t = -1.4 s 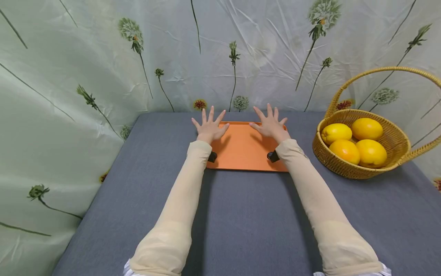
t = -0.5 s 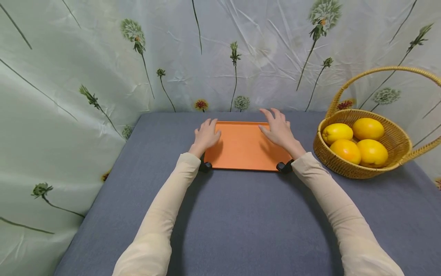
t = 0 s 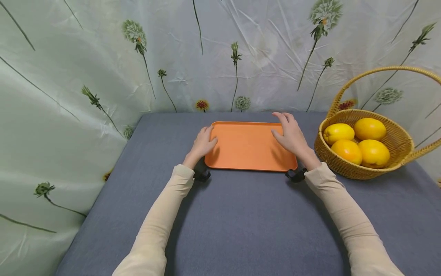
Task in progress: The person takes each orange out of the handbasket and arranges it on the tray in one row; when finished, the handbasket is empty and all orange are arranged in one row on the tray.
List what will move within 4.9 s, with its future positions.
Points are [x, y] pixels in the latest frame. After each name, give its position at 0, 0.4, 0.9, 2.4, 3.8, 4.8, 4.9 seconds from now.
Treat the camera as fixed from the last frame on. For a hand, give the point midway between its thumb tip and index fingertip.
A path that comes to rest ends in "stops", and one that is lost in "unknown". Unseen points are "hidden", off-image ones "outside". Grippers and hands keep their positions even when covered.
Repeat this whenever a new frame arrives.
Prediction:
round orange: [347, 152] [347, 152] [347, 152] [343, 154] [344, 150] [341, 143] [340, 143]
left hand: [213, 131] [210, 135] [207, 143] unknown
right hand: [271, 122] [285, 127] [304, 130] [339, 141] [339, 141] [340, 133] [340, 132]

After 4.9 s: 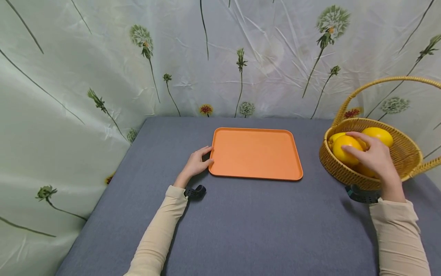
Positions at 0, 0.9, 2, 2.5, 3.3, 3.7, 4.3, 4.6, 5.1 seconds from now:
round orange: [347, 151] [343, 143] [331, 138] [318, 139] [293, 140] [283, 140] [263, 143] [255, 144] [243, 144]
right hand: [347, 140] [346, 133] [330, 131] [318, 133] [291, 133] [280, 134] [259, 136] [251, 136] [239, 136]

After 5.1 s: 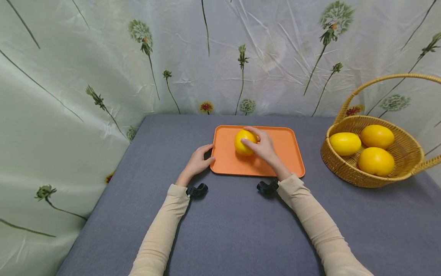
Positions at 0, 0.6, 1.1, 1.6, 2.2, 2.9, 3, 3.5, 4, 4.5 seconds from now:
round orange: [245, 143] [234, 143] [234, 144] [226, 144] [221, 143] [220, 142] [221, 142] [221, 142] [224, 143] [226, 143]
right hand: [241, 134] [230, 135] [231, 141] [224, 141] [219, 141] [220, 139] [220, 140] [221, 141] [223, 140] [225, 139]

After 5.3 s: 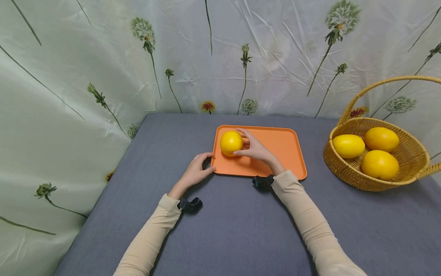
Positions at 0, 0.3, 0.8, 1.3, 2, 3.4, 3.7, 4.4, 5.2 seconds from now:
right hand: [232, 141] [238, 142] [249, 143] [259, 145] [281, 143] [342, 136] [353, 134] [355, 141] [346, 141]

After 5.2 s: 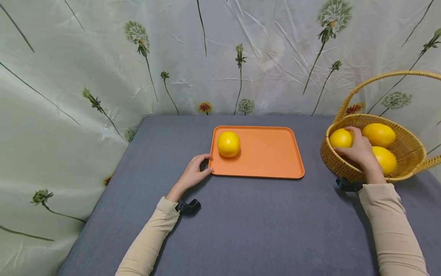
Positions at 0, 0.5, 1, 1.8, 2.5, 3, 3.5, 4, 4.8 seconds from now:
round orange: [342, 140] [341, 141] [344, 138] [347, 134] [348, 128] [343, 127] [335, 126] [322, 129] [301, 136]
right hand: [342, 138] [341, 138] [343, 135] [348, 131] [349, 126] [343, 125] [335, 125] [321, 129] [300, 135]

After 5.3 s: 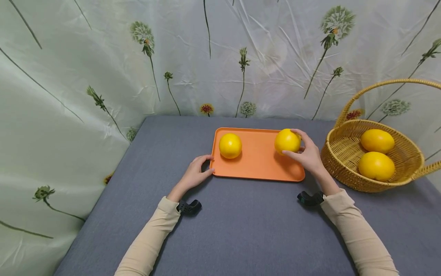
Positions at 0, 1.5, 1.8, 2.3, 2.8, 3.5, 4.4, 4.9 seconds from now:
round orange: [288, 143] [257, 149] [252, 149] [244, 148] stops
right hand: [286, 140] [252, 147] [248, 147] [240, 146] [240, 145] [241, 145] [258, 146] [270, 146]

